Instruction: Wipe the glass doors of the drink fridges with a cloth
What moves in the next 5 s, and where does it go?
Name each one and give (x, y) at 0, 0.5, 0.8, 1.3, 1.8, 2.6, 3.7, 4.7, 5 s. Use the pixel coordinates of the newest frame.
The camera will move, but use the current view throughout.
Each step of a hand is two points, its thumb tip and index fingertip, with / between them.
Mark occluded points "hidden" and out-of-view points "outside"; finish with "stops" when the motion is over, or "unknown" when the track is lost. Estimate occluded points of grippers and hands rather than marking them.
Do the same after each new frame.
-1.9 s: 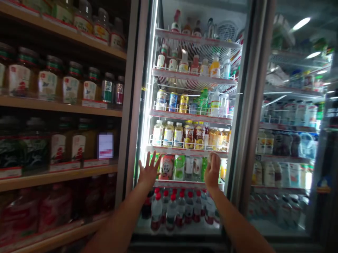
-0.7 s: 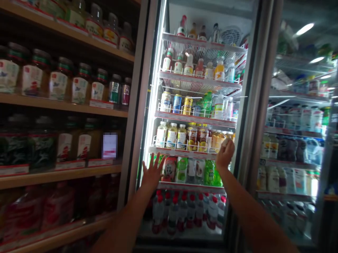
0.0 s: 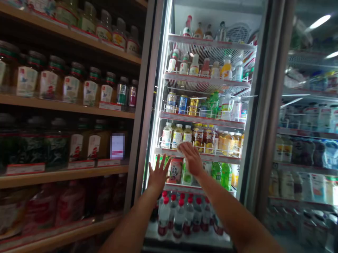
crumpled beige cloth: (182, 148) (214, 148) (234, 147) (183, 169) (213, 173) (178, 165) (206, 145) (226, 171) (217, 149)

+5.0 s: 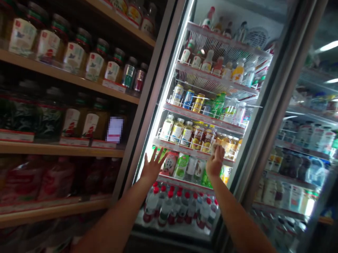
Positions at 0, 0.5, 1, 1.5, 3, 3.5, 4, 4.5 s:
crumpled beige cloth: (215, 149) (170, 164) (213, 175) (203, 146) (229, 144) (200, 131) (211, 147) (203, 171)
right hand: (214, 156)/(217, 145) (174, 173)/(166, 162) (217, 184)/(211, 173) (202, 154)/(203, 143) (228, 150)/(232, 140) (203, 139)/(199, 128) (213, 155)/(210, 145) (206, 180)/(201, 170)

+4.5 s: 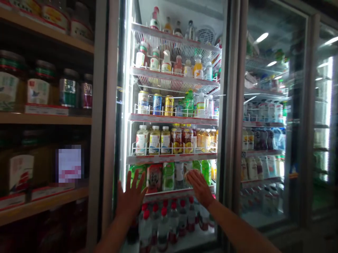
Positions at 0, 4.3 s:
crumpled beige cloth: (190, 175) (191, 98)
right hand: (195, 184)/(188, 175) (197, 103)/(189, 96)

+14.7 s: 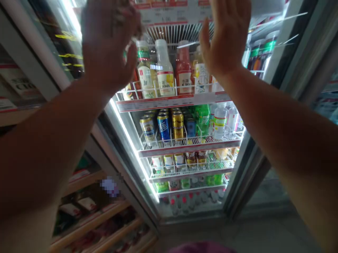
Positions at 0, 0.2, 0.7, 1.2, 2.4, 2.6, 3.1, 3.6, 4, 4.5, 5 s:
crumpled beige cloth: (126, 18) (154, 41) (110, 14) hidden (114, 54) (139, 94) (102, 51) (87, 16) outside (135, 6) (167, 16)
left hand: (142, 65)/(146, 35) (146, 70)/(158, 54) (125, 67)/(135, 43) unknown
right hand: (208, 28)/outside (208, 29)/outside (211, 28)/outside (211, 27)/outside (213, 29)/outside (215, 29)/outside (214, 29)/outside (215, 27)/outside (216, 29)/outside (207, 32)/outside (198, 36)/(188, 12)

